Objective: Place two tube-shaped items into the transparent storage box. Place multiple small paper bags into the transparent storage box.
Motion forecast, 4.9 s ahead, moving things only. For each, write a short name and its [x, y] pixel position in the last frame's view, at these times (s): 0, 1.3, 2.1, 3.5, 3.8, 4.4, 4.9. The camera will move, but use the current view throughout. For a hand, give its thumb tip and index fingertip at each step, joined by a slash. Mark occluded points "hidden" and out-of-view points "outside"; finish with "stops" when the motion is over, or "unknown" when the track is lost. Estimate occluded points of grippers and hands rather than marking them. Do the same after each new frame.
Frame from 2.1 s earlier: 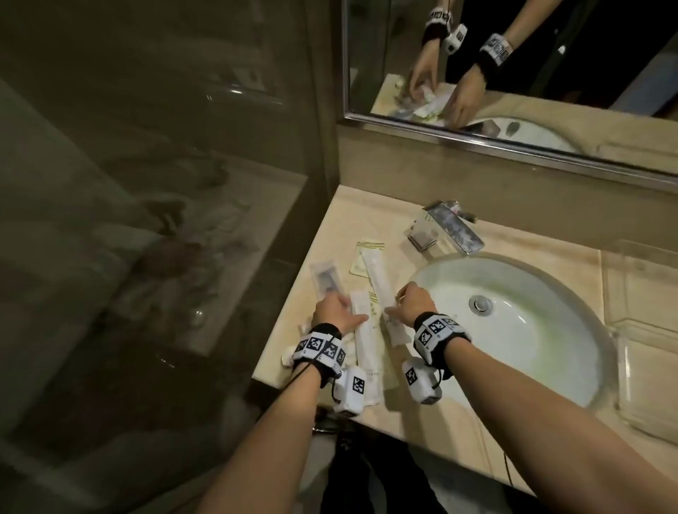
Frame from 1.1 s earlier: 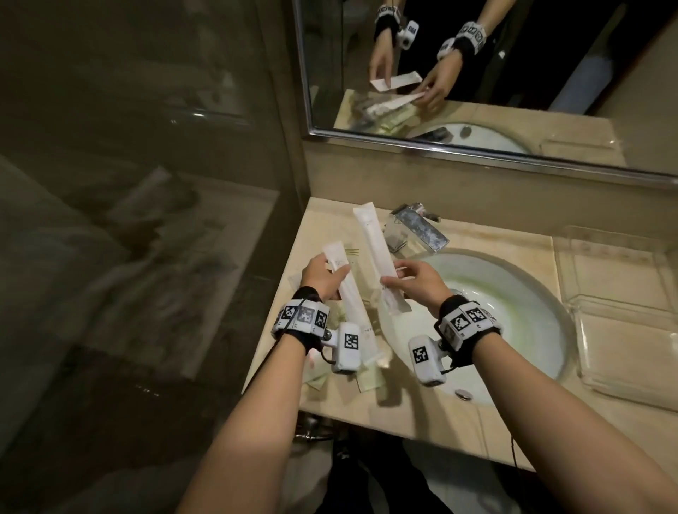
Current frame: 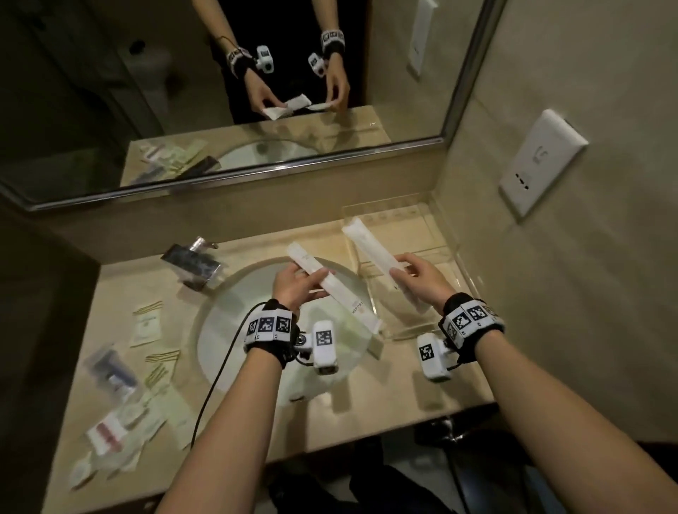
long white wrapped packet: [381, 260] [416, 315] hidden hidden hidden hidden hidden
long white wrapped packet: [335, 287] [363, 288] [416, 314] [423, 312] stops
left hand: [326, 273]/[321, 270] [349, 280]/[345, 283] [388, 305]/[395, 304] [376, 302]/[375, 293] [299, 315]/[298, 309] [126, 404]/[123, 400] [94, 397]/[104, 387]
right hand: [392, 270]/[389, 264] [442, 305]/[428, 305] [432, 313]/[424, 303] [424, 278]/[424, 271] [348, 271]/[348, 268] [172, 338]/[172, 336] [162, 354]/[165, 346]

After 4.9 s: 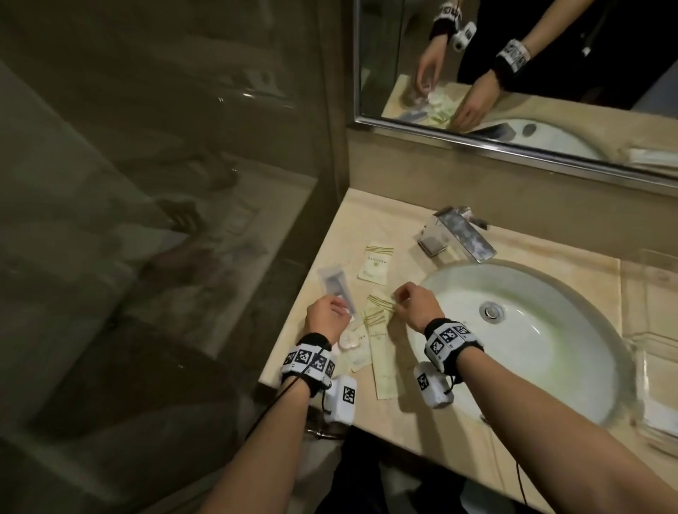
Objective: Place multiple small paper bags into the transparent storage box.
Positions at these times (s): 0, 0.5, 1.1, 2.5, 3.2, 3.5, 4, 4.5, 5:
small cream paper sachet: [375, 265] [375, 264] [379, 260] [453, 245] [638, 337] [646, 361] [623, 352] outside outside
small cream paper sachet: [381, 306] [378, 300] [383, 292] [512, 272] outside outside outside outside hidden
left hand: [340, 314]/[346, 309] [368, 280]/[363, 267] [373, 271]/[363, 259] [454, 248]/[440, 232] [660, 350]/[644, 338] [664, 371]/[646, 355] [637, 350]/[613, 343] outside/[677, 366] [675, 388]/outside
right hand: [395, 306]/[397, 299] [386, 310]/[387, 300] [398, 280]/[395, 281] [533, 254]/[532, 252] outside outside [676, 394]/outside outside outside

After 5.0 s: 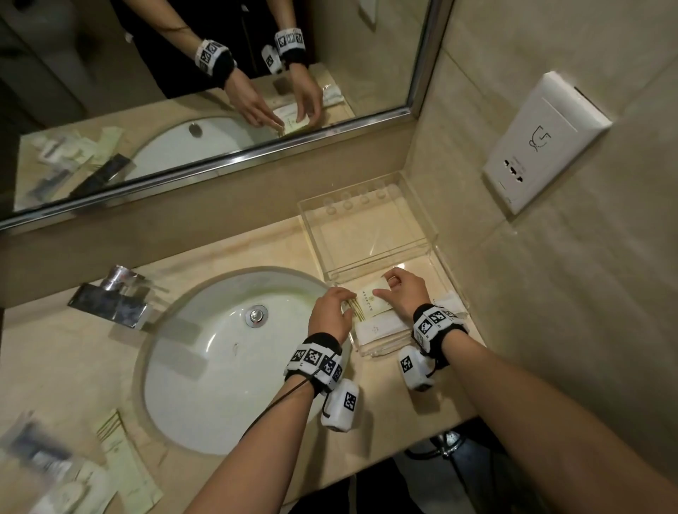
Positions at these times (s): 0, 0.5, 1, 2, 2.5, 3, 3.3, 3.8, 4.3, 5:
long cream paper sachet: [129, 462] [129, 462] [129, 462] [129, 462] [122, 462] [120, 460] [107, 436] [192, 352] [335, 302] [367, 278]
long cream paper sachet: hidden hidden hidden hidden hidden hidden [69, 440] [160, 356] [292, 316] [309, 290]
left hand: [351, 308]/[356, 295] [354, 314]/[355, 290] [353, 315]/[355, 291] [57, 500]/[64, 487] outside/[90, 504] [84, 501]/[95, 479] [83, 450]/[93, 438] [167, 368]/[169, 360] [291, 311]/[289, 302] [312, 289]/[308, 279]
right hand: [373, 292]/[384, 283] [377, 306]/[383, 288] [378, 302]/[386, 284] [108, 423]/[113, 413] [103, 492]/[127, 450] [107, 474]/[120, 458] [92, 456]/[107, 436] [184, 371]/[195, 354] [335, 296]/[341, 293] [371, 274]/[370, 272]

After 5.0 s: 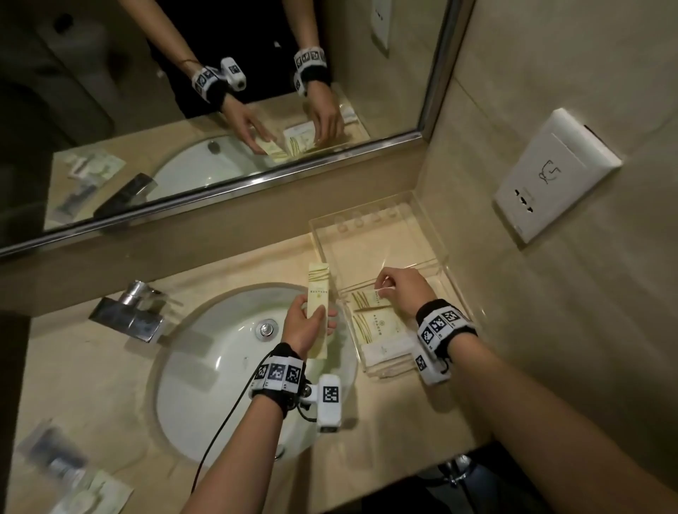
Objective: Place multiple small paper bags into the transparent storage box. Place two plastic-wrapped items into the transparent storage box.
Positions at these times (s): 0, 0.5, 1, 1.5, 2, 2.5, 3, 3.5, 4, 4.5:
long cream paper sachet: [318, 309] [314, 310] [357, 293] [389, 290] [380, 302] [396, 296] [389, 298] stops
left hand: [321, 309]/[317, 299] [317, 313]/[312, 299] [358, 303]/[351, 291] [345, 292]/[345, 288] [351, 311]/[366, 307] [350, 321]/[369, 306] [338, 315]/[342, 312] [191, 397]/[200, 394] outside outside
right hand: [380, 294]/[379, 292] [383, 301]/[380, 291] [368, 279]/[371, 276] [395, 286]/[388, 281] [387, 296]/[383, 285] [412, 297]/[422, 284] [392, 295]/[392, 288] [232, 354]/[228, 352] [79, 493]/[75, 490] outside/[99, 476]

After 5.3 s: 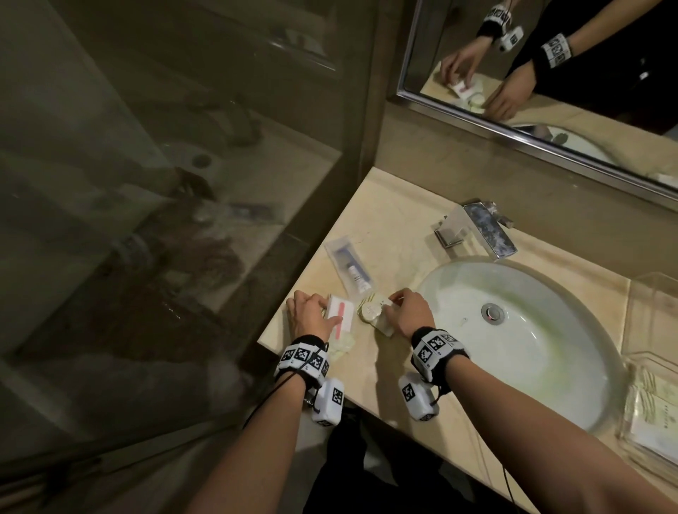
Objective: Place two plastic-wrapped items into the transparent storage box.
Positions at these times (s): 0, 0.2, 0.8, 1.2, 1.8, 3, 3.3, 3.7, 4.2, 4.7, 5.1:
razor kit in clear plastic: [350, 267] [350, 266] [357, 263] [452, 239] outside outside outside outside stops
plastic-wrapped white pad with pink strip: [339, 317] [336, 310] [321, 294] [405, 258] [637, 354] outside outside outside outside outside outside
left hand: [339, 316]/[327, 306] [340, 304]/[328, 306] [321, 284]/[305, 284] [411, 242]/[395, 238] [676, 346]/[641, 332] outside outside outside outside outside outside
right hand: [383, 306]/[392, 303] [374, 285]/[385, 280] [366, 267]/[374, 268] [473, 246]/[477, 246] outside outside outside outside outside outside outside

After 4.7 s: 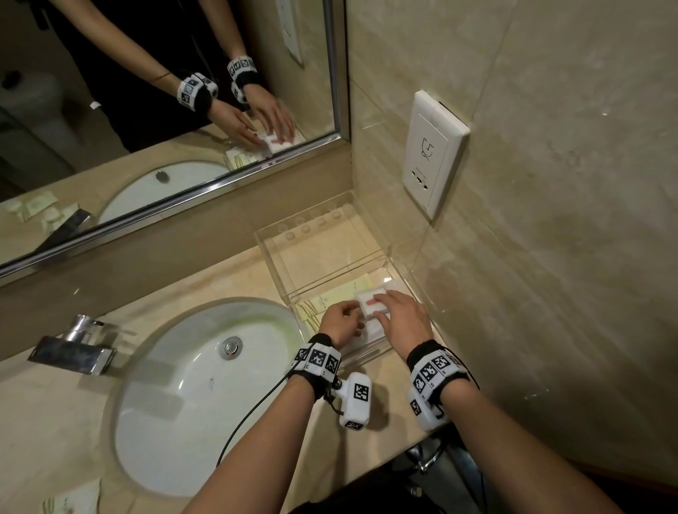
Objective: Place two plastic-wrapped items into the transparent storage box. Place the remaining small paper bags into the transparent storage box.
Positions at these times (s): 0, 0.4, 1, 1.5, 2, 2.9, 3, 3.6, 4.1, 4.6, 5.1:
small cream paper sachet: [73, 500] [73, 500] [73, 500] [73, 500] [75, 499] [51, 461] [51, 459] [85, 381] [270, 296] [326, 303] [318, 308]
small cream paper sachet: outside outside outside outside outside outside outside [32, 442] [196, 341] [262, 324] [257, 331]
left hand: [355, 310]/[357, 305] [354, 312]/[358, 306] [205, 364]/[212, 363] outside outside outside outside outside [173, 349]/[176, 343] [249, 330]/[247, 328] [243, 339]/[240, 336]
right hand: [377, 311]/[373, 297] [384, 316]/[378, 299] [249, 336]/[243, 324] [71, 496]/[69, 489] outside/[72, 483] [32, 490]/[49, 468] [30, 489]/[49, 466] [72, 411]/[83, 389] [265, 315]/[274, 306] [333, 304]/[346, 294] [318, 324]/[328, 304]

